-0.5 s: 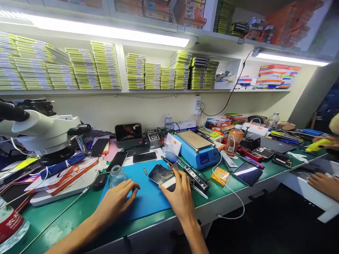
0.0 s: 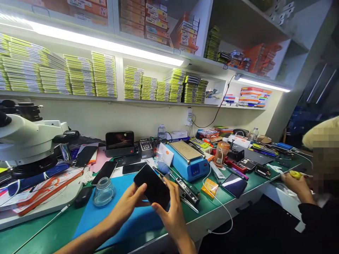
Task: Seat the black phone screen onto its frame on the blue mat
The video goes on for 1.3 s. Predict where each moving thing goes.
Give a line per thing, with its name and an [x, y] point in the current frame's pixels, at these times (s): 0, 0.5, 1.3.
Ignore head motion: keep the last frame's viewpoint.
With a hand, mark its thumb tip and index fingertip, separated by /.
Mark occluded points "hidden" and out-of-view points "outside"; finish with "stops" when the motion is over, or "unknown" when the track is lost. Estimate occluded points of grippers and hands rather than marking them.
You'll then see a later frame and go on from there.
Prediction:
black smartphone: [152, 186] [146, 189] outside
left hand: [146, 181]/[147, 182] [142, 179]/[143, 176] [50, 216]/[58, 206]
right hand: [156, 201]/[165, 178] [166, 186]/[159, 177] [159, 185]/[156, 180]

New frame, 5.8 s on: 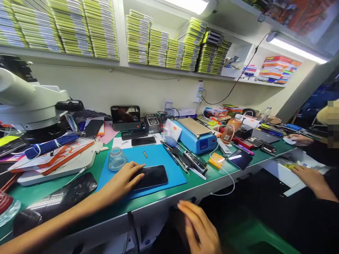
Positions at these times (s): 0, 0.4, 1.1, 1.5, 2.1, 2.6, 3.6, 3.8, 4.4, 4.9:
left hand: [143, 175]/[146, 166] [131, 188]/[138, 171] [129, 188]/[137, 176] [125, 189]/[136, 180] [124, 187]/[136, 178] [125, 190]/[135, 179] [126, 191]/[135, 180] stops

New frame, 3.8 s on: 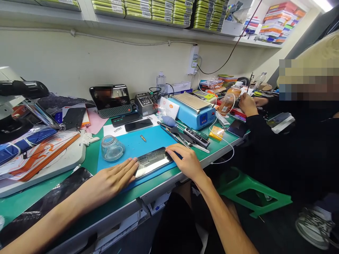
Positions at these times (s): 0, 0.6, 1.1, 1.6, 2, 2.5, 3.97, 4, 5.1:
left hand: [131, 180]/[138, 166] [131, 179]/[139, 165] [131, 180]/[138, 165] [132, 179]/[138, 165] [133, 179]/[139, 165] [131, 179]/[139, 165] [135, 176]/[138, 160] [135, 176]/[138, 161] [120, 168]/[133, 157]
right hand: [171, 150]/[167, 153] [170, 149]/[167, 152] [170, 148]/[167, 152] [170, 150]/[166, 152] [169, 151]/[165, 152] [169, 151]/[165, 152] [163, 159]/[161, 147] [163, 158]/[161, 146] [173, 151]/[165, 138]

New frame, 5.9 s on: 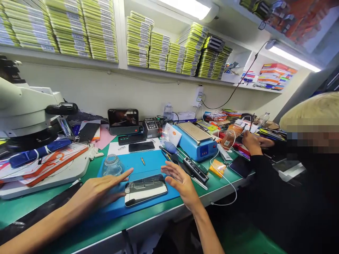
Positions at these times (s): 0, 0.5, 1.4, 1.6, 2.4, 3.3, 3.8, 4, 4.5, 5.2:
left hand: [122, 190]/[130, 171] [64, 217]/[68, 187] [132, 203]/[135, 172] [132, 201]/[136, 173] [132, 204]/[134, 171] [131, 204]/[133, 172] [131, 204]/[132, 172] [131, 203]/[132, 172] [131, 202]/[133, 172] [131, 201]/[137, 177]
right hand: [165, 177]/[165, 163] [164, 182]/[163, 165] [162, 192]/[159, 171] [163, 190]/[160, 170] [161, 186]/[159, 168] [159, 187]/[158, 169] [159, 189]/[157, 170] [159, 189]/[156, 171] [159, 189]/[156, 171] [159, 185]/[161, 167]

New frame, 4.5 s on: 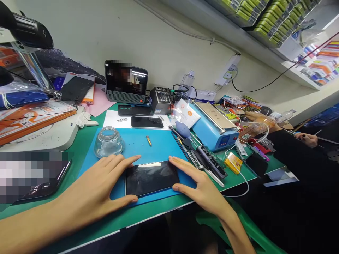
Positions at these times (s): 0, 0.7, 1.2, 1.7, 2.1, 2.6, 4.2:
left hand: [134, 192]/[139, 156] [135, 192]/[145, 164] [136, 195]/[143, 162] [135, 193]/[141, 159] [134, 195]/[140, 161] [133, 196]/[138, 170] [136, 199]/[142, 165]
right hand: [172, 183]/[170, 159] [177, 182]/[179, 156] [173, 185]/[175, 156] [175, 180]/[175, 155] [175, 179]/[175, 155] [175, 180]/[174, 156] [172, 179]/[172, 157]

